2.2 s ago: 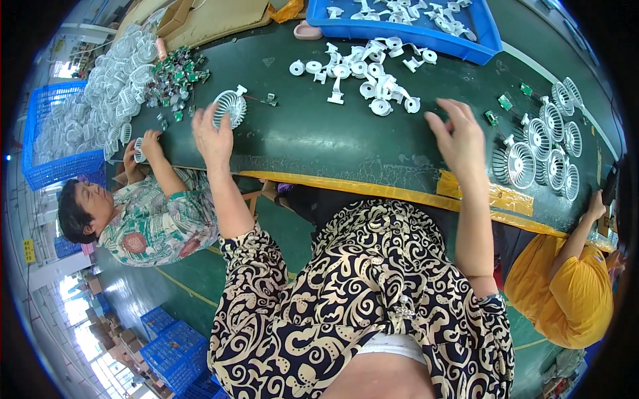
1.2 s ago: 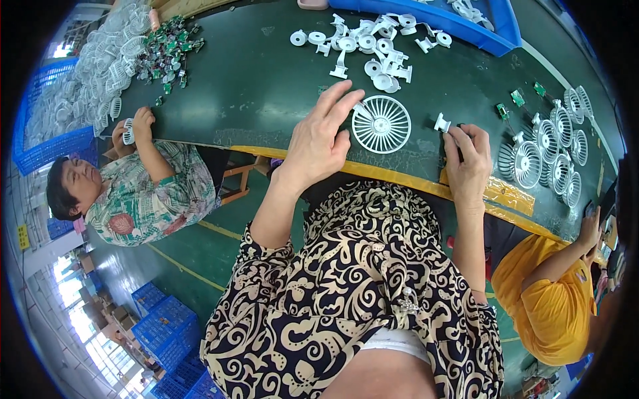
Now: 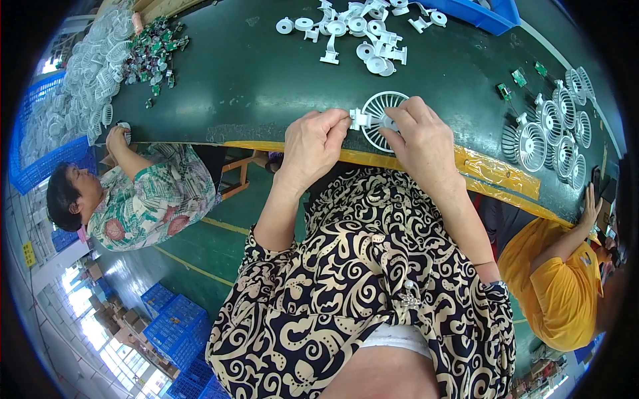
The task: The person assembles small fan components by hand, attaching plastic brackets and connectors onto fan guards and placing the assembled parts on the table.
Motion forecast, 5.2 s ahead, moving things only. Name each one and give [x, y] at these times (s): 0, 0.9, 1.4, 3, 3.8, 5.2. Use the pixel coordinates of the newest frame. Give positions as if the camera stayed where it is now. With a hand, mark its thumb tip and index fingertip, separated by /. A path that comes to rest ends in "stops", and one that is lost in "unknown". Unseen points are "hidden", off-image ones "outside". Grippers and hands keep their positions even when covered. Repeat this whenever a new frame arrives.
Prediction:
white round fan guard: [387, 121] [384, 119] [425, 106] [529, 80] stops
white round fan guard: hidden [145, 100] [145, 100] [339, 102] [350, 101] [380, 114]
white plastic bracket: hidden hidden hidden [436, 93] [436, 93] [364, 113]
left hand: [345, 122]/[344, 117] [361, 113]/[342, 87] [322, 104]/[318, 88] [333, 134]/[330, 98] [312, 109]/[306, 107] [338, 112]/[338, 116]
right hand: [388, 131]/[392, 117] [386, 126]/[392, 122] [410, 133]/[425, 108] [439, 101]/[448, 89] [438, 103]/[448, 88] [377, 125]/[386, 117]

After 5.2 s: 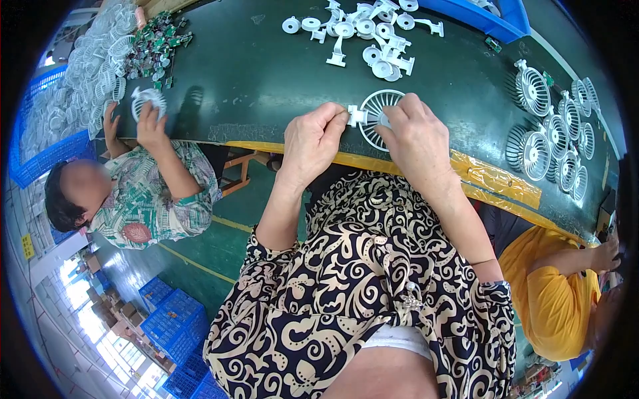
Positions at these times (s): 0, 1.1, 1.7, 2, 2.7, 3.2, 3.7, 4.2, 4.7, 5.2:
white round fan guard: [385, 120] [455, 104] [510, 95] stops
white round fan guard: [149, 105] [149, 105] [200, 80] [209, 84] [365, 111] [369, 109] [362, 111] [385, 118] stops
white plastic bracket: hidden hidden [373, 60] [388, 75] [423, 114] [436, 111] [447, 109] [439, 104] [375, 117] hidden
left hand: [343, 115]/[343, 119] [296, 77]/[283, 65] [194, 87]/[187, 75] [195, 95]/[191, 87] [340, 150]/[345, 131] [333, 137]/[334, 116] [330, 116]/[325, 87] [341, 120]/[340, 116] [345, 119]/[343, 116] [355, 109]/[347, 113]
right hand: [381, 129]/[391, 121] [442, 126]/[457, 111] [385, 67]/[379, 61] [385, 63]/[383, 53] [422, 116]/[437, 93] [443, 120]/[449, 105] [449, 117]/[459, 102] [439, 120]/[451, 100] [388, 130]/[392, 112] [387, 124]/[395, 122]

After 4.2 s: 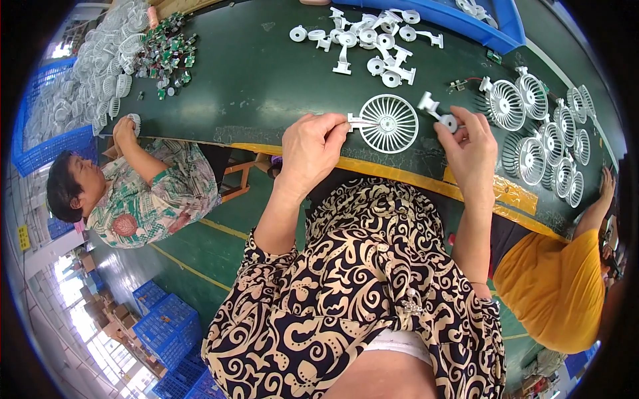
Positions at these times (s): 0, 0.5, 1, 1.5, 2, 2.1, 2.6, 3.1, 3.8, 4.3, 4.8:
white round fan guard: [387, 123] [389, 126] [386, 124] [397, 126] [489, 135] [489, 135] [534, 145] stops
white round fan guard: hidden hidden hidden [201, 85] [201, 85] [201, 85] [201, 85] [201, 83] [376, 128] [382, 129] [393, 137]
white plastic bracket: [439, 114] [378, 125] hidden hidden hidden hidden hidden hidden hidden hidden hidden
white plastic bracket: hidden hidden hidden hidden hidden hidden [394, 80] [400, 78] [430, 77] [466, 127] [387, 133]
left hand: [345, 126]/[343, 123] [348, 126]/[346, 123] [359, 117]/[351, 120] [360, 118]/[347, 98] [357, 119]/[351, 98] [356, 120]/[351, 100] [314, 106]/[309, 91] [200, 88]/[180, 82] [386, 189]/[389, 145] [346, 139]/[341, 112] [351, 136]/[347, 134]
right hand: [439, 129]/[451, 110] [390, 138]/[394, 120] [388, 132]/[396, 130] [379, 152]/[395, 128] [483, 125]/[502, 104] [490, 124]/[503, 111] [543, 142]/[553, 136] [413, 87]/[416, 76] [430, 78]/[430, 65] [467, 128]/[474, 115] [397, 144]/[408, 127]

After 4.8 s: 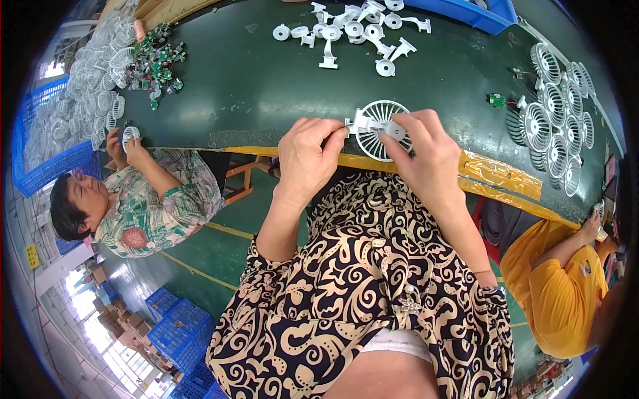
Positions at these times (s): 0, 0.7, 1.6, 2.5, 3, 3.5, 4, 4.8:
white round fan guard: [384, 130] [382, 131] [383, 131] [493, 81] [505, 68] stops
white round fan guard: hidden [200, 80] [200, 80] [200, 80] [259, 80] [357, 108] [381, 121] [384, 122]
white plastic bracket: [393, 59] [393, 59] [393, 59] [393, 59] [396, 61] [437, 90] [439, 107] [369, 122]
left hand: [342, 132]/[339, 130] [340, 134]/[339, 129] [366, 125]/[342, 102] [239, 77]/[215, 67] [270, 106]/[265, 99] [326, 126]/[323, 96] [339, 126]/[338, 120] [346, 122]/[344, 122]
right hand: [390, 136]/[399, 118] [384, 141]/[386, 126] [379, 144]/[384, 127] [476, 93]/[491, 83] [387, 70]/[409, 73] [446, 103]/[444, 99] [444, 119]/[449, 104] [385, 131]/[386, 117]

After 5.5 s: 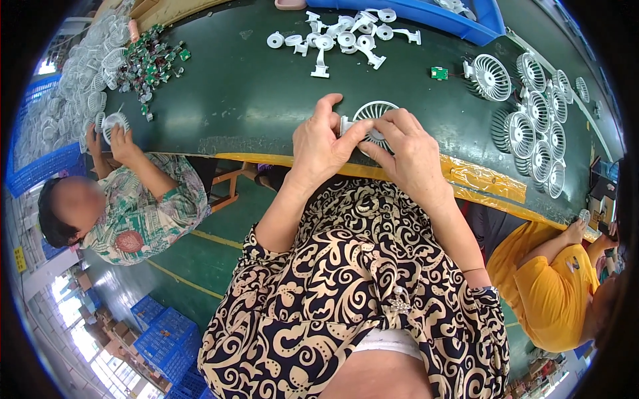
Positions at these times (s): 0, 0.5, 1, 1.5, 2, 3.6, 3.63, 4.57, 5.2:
white round fan guard: [377, 125] [380, 127] [474, 125] [512, 131] stops
white round fan guard: [116, 128] [116, 128] [116, 128] [116, 128] [230, 106] [369, 138] [369, 139] [364, 137] [479, 128]
white plastic bracket: [370, 52] [370, 52] [370, 52] [370, 52] [365, 54] [360, 139] [358, 139] hidden hidden
left hand: [364, 122]/[337, 100] [361, 123]/[336, 97] [281, 102]/[263, 81] [186, 100]/[162, 97] [234, 121]/[232, 120] [325, 143]/[325, 140] [326, 143]/[326, 140] [336, 132]/[315, 107] [342, 125]/[338, 105]
right hand: [366, 147]/[375, 124] [366, 151]/[378, 125] [449, 139]/[470, 124] [438, 104]/[446, 95] [364, 65]/[364, 55] [374, 146]/[382, 128] [368, 147]/[375, 130] [366, 149]/[367, 144] [484, 127]/[501, 113]

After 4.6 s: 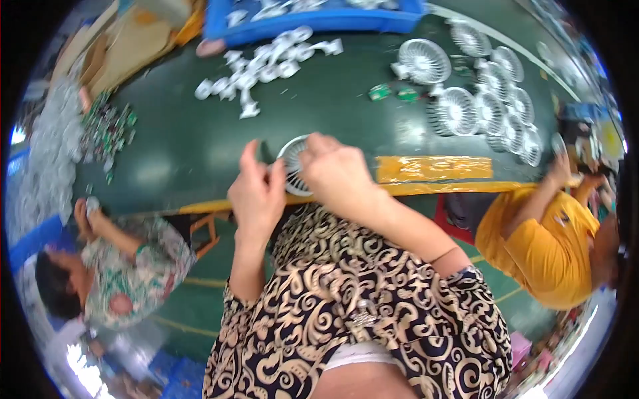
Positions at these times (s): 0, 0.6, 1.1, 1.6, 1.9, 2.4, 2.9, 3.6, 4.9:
white round fan guard: [300, 165] [420, 120] [423, 113] [487, 110] stops
white round fan guard: hidden [129, 168] [129, 168] [129, 168] [129, 168] [133, 166] [244, 162] [276, 155] [297, 152]
white plastic bracket: [319, 48] [319, 48] [319, 48] [319, 48] [319, 48] [319, 84] [382, 121] [405, 119] [285, 155]
left hand: [280, 162]/[256, 144] [285, 154]/[276, 136] unknown
right hand: [314, 171]/[313, 166] [430, 116]/[444, 95] [427, 101]/[434, 81] [495, 103]/[505, 93] [397, 77]/[398, 61] [333, 93]/[330, 78] [383, 118]/[386, 100] [411, 123]/[416, 107] [305, 157]/[305, 147]

